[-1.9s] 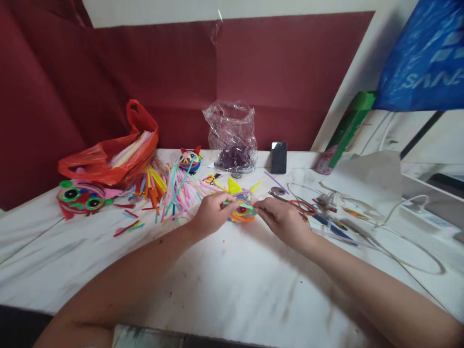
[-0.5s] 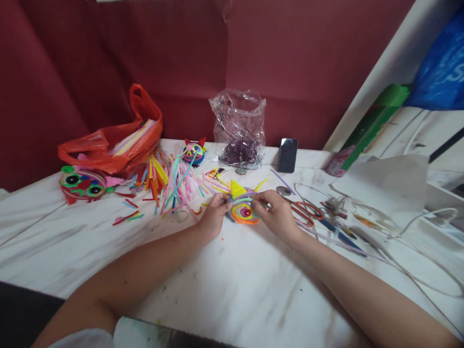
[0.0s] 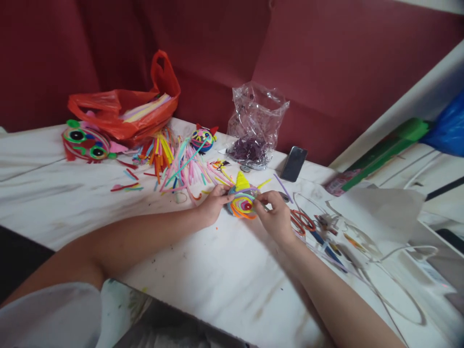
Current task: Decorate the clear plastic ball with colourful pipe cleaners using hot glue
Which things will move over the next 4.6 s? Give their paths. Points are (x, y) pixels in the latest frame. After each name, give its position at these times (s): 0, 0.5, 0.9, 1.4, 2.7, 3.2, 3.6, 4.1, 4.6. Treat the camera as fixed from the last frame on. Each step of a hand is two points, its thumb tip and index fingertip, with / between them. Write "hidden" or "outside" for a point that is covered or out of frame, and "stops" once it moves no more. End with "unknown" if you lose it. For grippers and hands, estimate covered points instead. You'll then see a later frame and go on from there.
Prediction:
left hand: (236, 197)/(231, 190) (237, 196)/(234, 189) (237, 196)/(234, 188) (236, 194)/(233, 187) (240, 201)/(234, 188) (243, 206)/(231, 181) (239, 204)/(230, 180) (242, 208)/(232, 181) (239, 198)/(233, 181)
right hand: (257, 201)/(256, 205) (259, 202)/(255, 201) (258, 199)/(255, 199) (258, 198)/(254, 198) (258, 200)/(259, 203) (252, 205)/(253, 208) (254, 204)/(254, 207) (254, 203)/(246, 202) (251, 204)/(243, 202)

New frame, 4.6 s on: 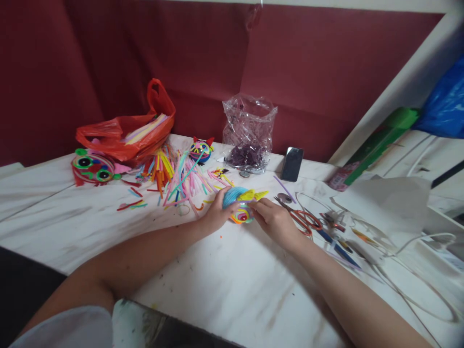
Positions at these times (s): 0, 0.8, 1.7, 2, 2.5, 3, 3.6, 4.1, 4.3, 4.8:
mint green pipe cleaner: (243, 206) (244, 199) (239, 193) (239, 193) (239, 194) (240, 195) (241, 198) stops
left hand: (239, 204)/(233, 188) (233, 196)/(231, 187) (228, 193)/(230, 187) (232, 194)/(233, 189) (231, 191)/(232, 188) (231, 193)/(231, 187) (235, 199)/(229, 187) (242, 210)/(230, 186) stops

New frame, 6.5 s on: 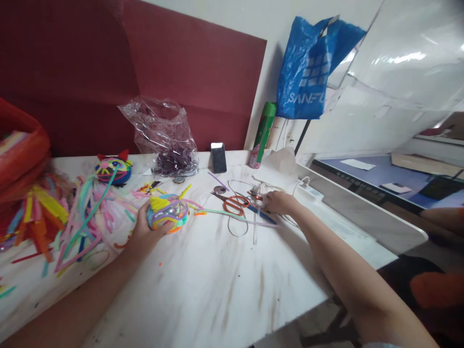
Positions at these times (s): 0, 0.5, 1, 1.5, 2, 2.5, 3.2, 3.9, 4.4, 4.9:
plastic ball decorated with pipe cleaners and yellow ears: (167, 213) (166, 213) (167, 214) (177, 222) stops
white hot glue gun: (257, 198) (284, 166) (309, 160) (218, 242) (214, 244) (208, 245) stops
left hand: (172, 219)/(153, 201) (172, 220)/(152, 202) (172, 219)/(153, 202) (185, 234)/(167, 207) stops
right hand: (266, 208)/(267, 203) (282, 180)/(283, 176) (297, 166)/(292, 165) (220, 253)/(218, 258) (218, 253)/(215, 256) stops

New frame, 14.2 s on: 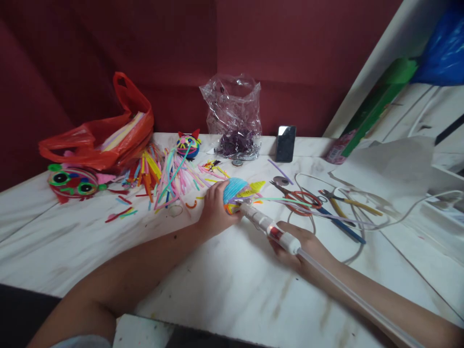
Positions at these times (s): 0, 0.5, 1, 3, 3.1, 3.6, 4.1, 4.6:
plastic ball decorated with pipe cleaners and yellow ears: (238, 196) (237, 196) (221, 186) (225, 189) (225, 190) (227, 191) (228, 193) (230, 194)
mint green pipe cleaner: (281, 200) (281, 200) (281, 200) (250, 171) (251, 175) (235, 189) (231, 194) (232, 196)
left hand: (240, 209)/(229, 181) (240, 210)/(229, 182) (226, 194)/(209, 174) (228, 196)/(213, 176) (228, 198)/(213, 177) (231, 201)/(217, 177) (235, 204)/(222, 177) (235, 205)/(222, 178)

